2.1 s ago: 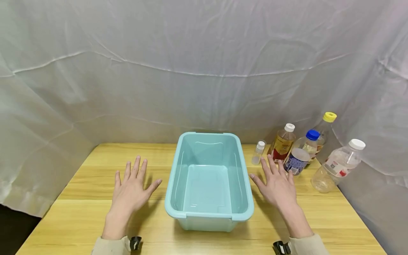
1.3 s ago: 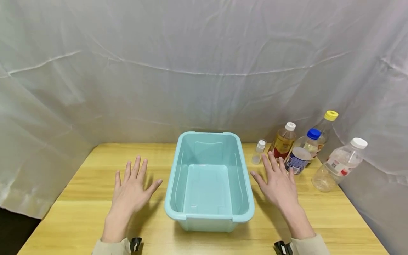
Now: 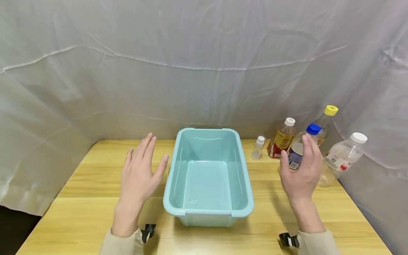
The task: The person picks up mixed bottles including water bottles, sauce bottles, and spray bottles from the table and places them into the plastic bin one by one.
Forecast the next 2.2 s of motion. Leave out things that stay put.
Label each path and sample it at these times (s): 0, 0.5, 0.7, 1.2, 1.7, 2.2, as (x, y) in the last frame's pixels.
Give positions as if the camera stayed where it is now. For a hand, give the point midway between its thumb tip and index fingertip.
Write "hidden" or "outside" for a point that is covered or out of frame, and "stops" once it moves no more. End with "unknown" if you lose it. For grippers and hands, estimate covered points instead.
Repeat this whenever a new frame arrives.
left hand: (162, 147) (175, 145) (180, 147) (183, 150) stops
right hand: (296, 144) (310, 146) (311, 147) (307, 148) (306, 145) (306, 144)

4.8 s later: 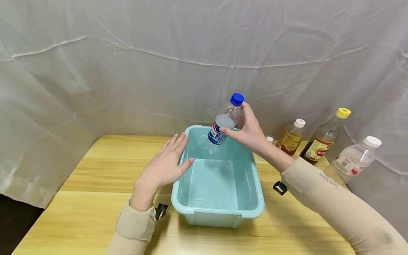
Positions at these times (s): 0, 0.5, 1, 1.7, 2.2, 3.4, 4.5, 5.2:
Pepsi bottle with blue cap: (223, 124) (211, 134) (205, 143) (201, 146) stops
right hand: (228, 116) (215, 126) (206, 135) (202, 138) (203, 135) (243, 118) (276, 137) (271, 140)

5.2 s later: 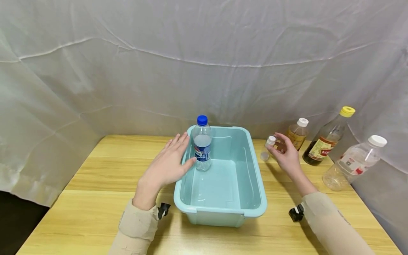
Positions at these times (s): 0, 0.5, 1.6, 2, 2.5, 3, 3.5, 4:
small clear bottle with white cap: (268, 148) (268, 148) (268, 148) (270, 144) (271, 135) (270, 127) (254, 126) (239, 132)
right hand: (273, 140) (272, 140) (273, 140) (276, 137) (279, 129) (280, 120) (263, 119) (246, 126)

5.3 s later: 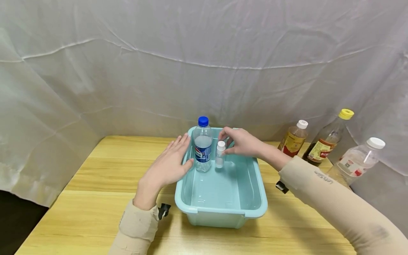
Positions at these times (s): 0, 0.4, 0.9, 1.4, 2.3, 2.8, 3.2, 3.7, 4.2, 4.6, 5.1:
right hand: (223, 147) (223, 151) (223, 153) (221, 150) (230, 139) (247, 139) (262, 141) (294, 137) (308, 133) (303, 134) (300, 134)

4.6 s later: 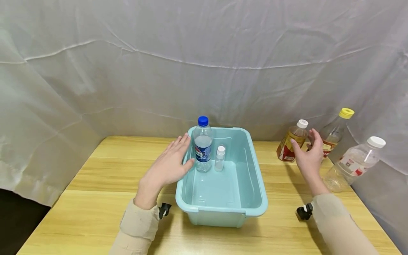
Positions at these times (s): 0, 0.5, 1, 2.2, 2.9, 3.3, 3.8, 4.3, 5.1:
tea bottle with red and gold label: (292, 142) (292, 141) (292, 141) (292, 133) (289, 123) (279, 124) (261, 130) (238, 142) (216, 158)
right hand: (303, 134) (300, 134) (300, 135) (302, 128) (300, 119) (290, 120) (273, 125) (250, 136) (220, 151)

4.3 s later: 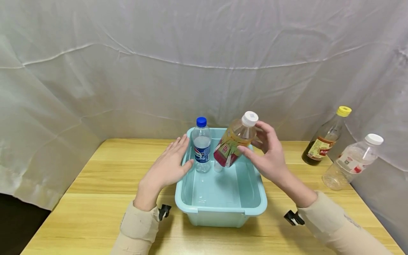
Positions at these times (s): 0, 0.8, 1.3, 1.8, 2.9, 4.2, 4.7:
tea bottle with red and gold label: (235, 141) (214, 157) (209, 163) (206, 168) stops
right hand: (248, 136) (218, 151) (211, 154) (208, 158) (206, 158) (258, 137) (307, 131)

